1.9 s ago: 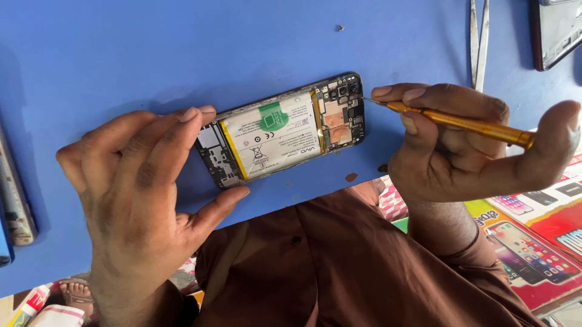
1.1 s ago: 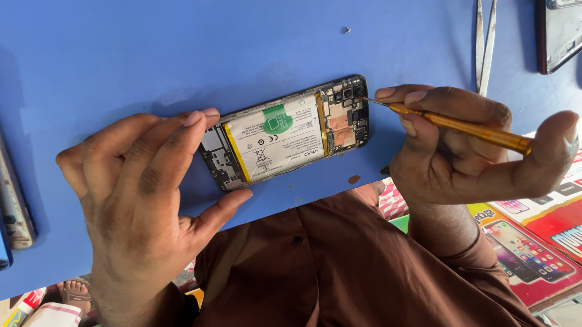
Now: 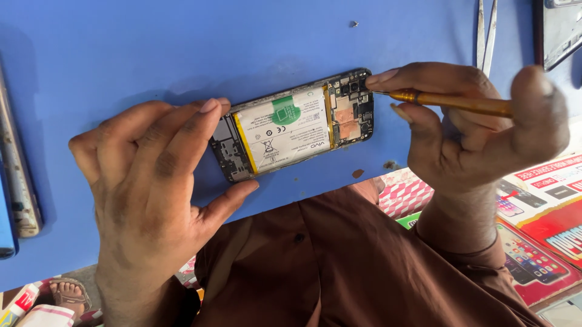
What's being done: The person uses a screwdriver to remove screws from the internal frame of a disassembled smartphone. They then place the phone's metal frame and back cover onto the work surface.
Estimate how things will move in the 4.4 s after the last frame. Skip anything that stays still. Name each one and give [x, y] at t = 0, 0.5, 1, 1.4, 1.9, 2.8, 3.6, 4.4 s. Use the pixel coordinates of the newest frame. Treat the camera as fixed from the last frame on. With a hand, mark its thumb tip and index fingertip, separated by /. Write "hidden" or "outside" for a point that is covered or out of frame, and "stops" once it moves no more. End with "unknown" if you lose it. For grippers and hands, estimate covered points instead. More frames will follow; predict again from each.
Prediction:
gold precision screwdriver: [450, 101] [442, 106] [449, 100] [444, 101] [452, 93] [436, 104] [438, 100] [457, 90]
left hand: [257, 182]/[211, 109] [255, 187]/[211, 109] [257, 186]/[212, 108] [258, 184]/[216, 107] [258, 183]/[214, 107] [257, 179]/[210, 105] [261, 180]/[212, 108] [261, 183]/[234, 121]
right hand: [404, 96]/[532, 75] [387, 96]/[483, 60] [382, 100]/[479, 59] [385, 106]/[462, 66] [410, 80]/[514, 50] [399, 83]/[461, 61] [398, 91]/[494, 66] [415, 84]/[524, 66]

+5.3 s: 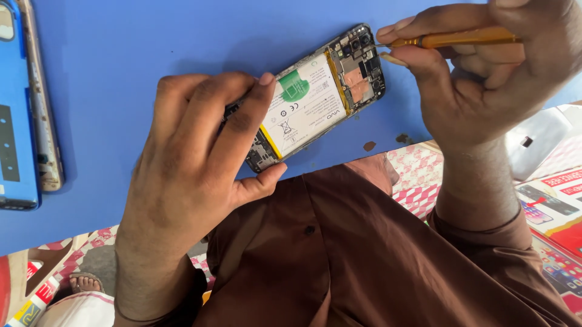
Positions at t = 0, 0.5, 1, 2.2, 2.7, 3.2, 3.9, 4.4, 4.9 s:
gold precision screwdriver: [457, 38] [452, 41] [449, 42] [451, 44] [483, 20] [466, 41] [457, 44] [450, 52] [446, 50]
opened smartphone with exposed battery: [304, 100] [305, 101] [307, 103] [300, 101] [297, 102] [291, 103] [295, 102] [299, 100] [303, 101]
left hand: [275, 171]/[269, 88] [285, 170]/[265, 96] [289, 164]/[270, 108] [278, 154]/[257, 113] [272, 156]/[255, 109] [267, 152]/[252, 108] [270, 158]/[255, 109] [275, 151]/[258, 107] [279, 155]/[259, 109]
right hand: [400, 38]/[465, 6] [410, 34]/[438, 4] [419, 25]/[417, 35] [412, 39]/outside [424, 18]/outside [421, 30]/outside [421, 22]/[472, 0] [411, 41]/[427, 33] [402, 47]/[411, 32]

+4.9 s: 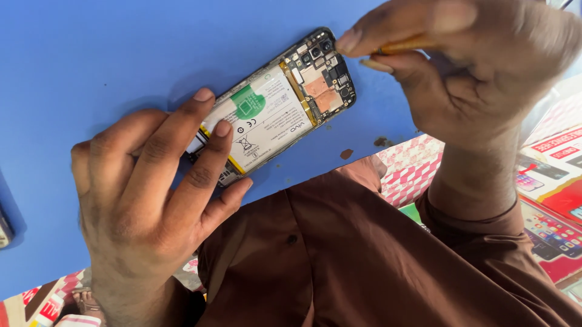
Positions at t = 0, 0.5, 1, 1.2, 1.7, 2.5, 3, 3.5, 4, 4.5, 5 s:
gold precision screwdriver: [411, 44] [412, 44] [414, 30] [419, 22] [416, 23] [419, 25] [432, 11] [460, 46] [456, 51] [455, 45] [456, 40]
right hand: [365, 44]/[370, 27] [356, 44]/[370, 33] [362, 42]/[373, 31] [367, 38]/[377, 27] [365, 46]/[368, 34] [369, 39]/[378, 25] [402, 19]/[412, 8] [430, 41]/[526, 3] [407, 49]/[462, 15] [410, 39]/[472, 11] [414, 43]/[523, 3]

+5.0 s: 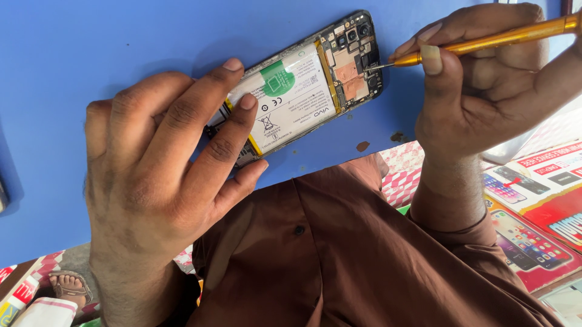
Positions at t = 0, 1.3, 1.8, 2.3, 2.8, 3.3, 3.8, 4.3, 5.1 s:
gold precision screwdriver: [480, 44] [481, 43] [477, 43] [476, 45] [475, 43] [474, 42] [471, 51] [436, 88] [430, 78]
right hand: [438, 44]/[550, 13] [448, 45]/[574, 4] [447, 45]/[556, 7] [448, 41]/[552, 11] [449, 36]/[553, 3] [445, 35]/[534, 8] [439, 42]/[536, 10] [405, 70]/[504, 29] [368, 94]/[440, 33]

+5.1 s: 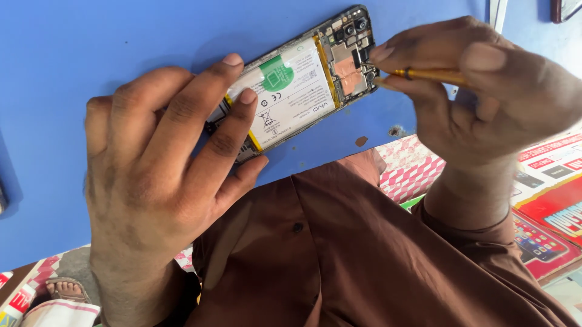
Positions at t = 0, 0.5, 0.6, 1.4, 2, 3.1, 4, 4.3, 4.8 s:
gold precision screwdriver: [438, 75] [437, 70] [438, 78] [438, 66] [436, 69] [434, 62] [433, 67] [440, 70] [419, 83]
left hand: [262, 154]/[243, 98] [262, 155]/[242, 97] [259, 156]/[241, 98] [264, 156]/[241, 97] [259, 158]/[240, 96] [252, 148]/[233, 96] [249, 150]/[229, 97] [248, 147]/[227, 95] [246, 155]/[227, 98]
right hand: [373, 91]/[452, 28] [368, 84]/[468, 21] [369, 85]/[474, 25] [381, 64]/[485, 9] [379, 63]/[457, 24] [378, 70]/[468, 15] [428, 43]/[460, 10] [403, 52]/[489, 32] [410, 69]/[432, 53]

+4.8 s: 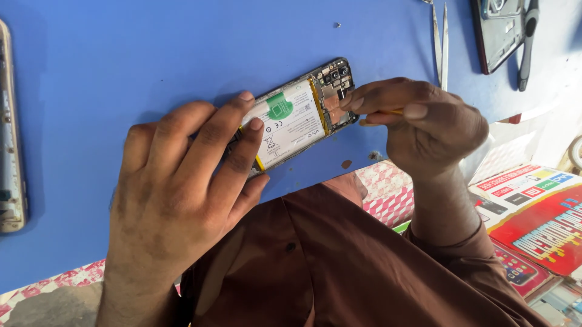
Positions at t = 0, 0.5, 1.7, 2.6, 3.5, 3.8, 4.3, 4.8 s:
gold precision screwdriver: [393, 111] [399, 106] [507, 80] [465, 58] [453, 59] [455, 49] [438, 36] [442, 32]
opened smartphone with exposed battery: [286, 119] [287, 117] [288, 120] [299, 126] stops
left hand: [258, 173]/[248, 126] [264, 166]/[250, 124] [264, 178]/[257, 127] [226, 169]/[182, 127] [222, 158]/[190, 132] [232, 158]/[196, 135] [240, 160]/[213, 127] [234, 170]/[211, 135]
right hand: [385, 102]/[400, 91] [382, 101]/[417, 81] [511, 74]/[499, 74] [451, 58]/[429, 62] [446, 57]/[427, 58] [445, 52]/[425, 53] [430, 28]/[497, 2] [424, 27]/outside

